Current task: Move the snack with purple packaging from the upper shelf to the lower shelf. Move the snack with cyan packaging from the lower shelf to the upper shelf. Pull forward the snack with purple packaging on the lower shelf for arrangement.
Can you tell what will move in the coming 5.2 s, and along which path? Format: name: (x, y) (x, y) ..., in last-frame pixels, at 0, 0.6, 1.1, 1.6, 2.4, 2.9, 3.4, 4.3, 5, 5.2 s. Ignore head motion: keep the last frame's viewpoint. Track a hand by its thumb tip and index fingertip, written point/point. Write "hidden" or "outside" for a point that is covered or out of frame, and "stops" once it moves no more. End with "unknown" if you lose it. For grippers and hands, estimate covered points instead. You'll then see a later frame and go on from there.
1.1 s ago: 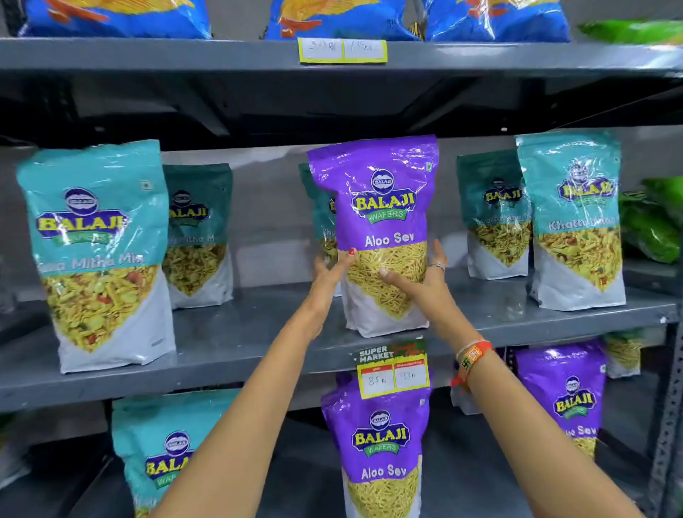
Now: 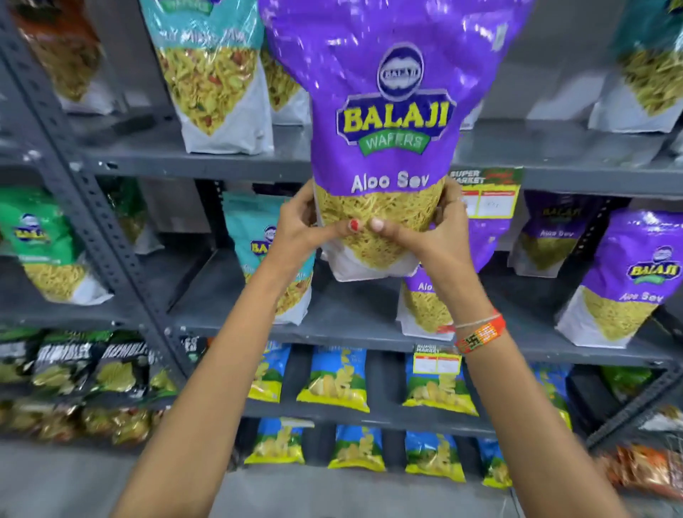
purple Aloo Sev snack bag: (390, 133) (354, 269) (347, 263) (347, 268) (347, 268) (347, 268) (347, 268) (343, 264) (293, 259) (278, 256)
cyan Khatta Mitha snack bag: (261, 254) (261, 254) (261, 254) (273, 253) (222, 251) (354, 66) (503, 25) (419, 137) stops
left hand: (362, 225)/(346, 196) (344, 308)/(326, 298) (339, 302)/(317, 282) (267, 291)/(248, 273) (225, 297)/(205, 272) (339, 156)/(311, 134) (498, 60)/(453, 72) (304, 247)/(277, 236) (265, 266)/(269, 263) (250, 264)/(254, 260)
right hand: (375, 226)/(418, 184) (347, 314)/(371, 284) (337, 303)/(367, 280) (276, 312)/(300, 292) (242, 293)/(268, 272) (376, 156)/(412, 131) (513, 81)/(533, 74) (349, 288)/(376, 268) (292, 297)/(317, 278) (278, 295)/(302, 276)

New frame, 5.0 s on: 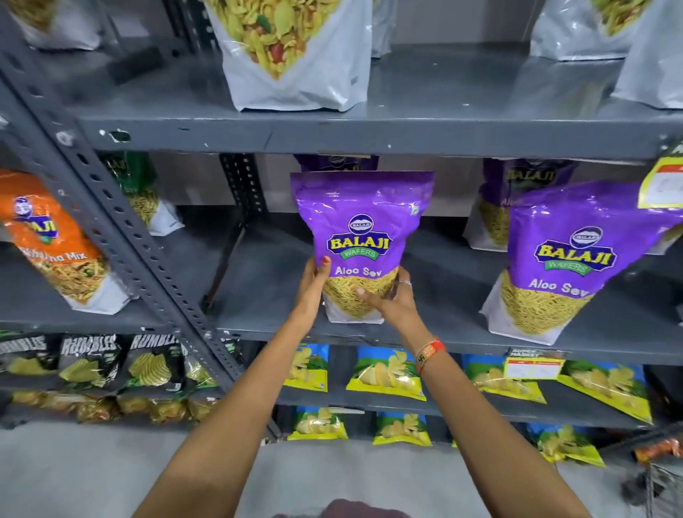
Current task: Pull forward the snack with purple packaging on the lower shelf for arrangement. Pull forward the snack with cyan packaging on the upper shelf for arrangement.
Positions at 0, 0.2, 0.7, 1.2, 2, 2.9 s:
purple Aloo Sev snack bag: (360, 248) (340, 245) (330, 252) (328, 251) (352, 254) (352, 254)
cyan Khatta Mitha snack bag: (656, 53) (656, 53) (656, 53) (656, 53) (656, 53) outside
left hand: (328, 261)/(332, 257) (309, 258)/(312, 252) (297, 265)/(302, 261) (297, 263)/(299, 259) outside outside
right hand: (360, 296)/(385, 268) (341, 292)/(366, 266) (325, 296)/(356, 273) (321, 293)/(358, 271) outside outside

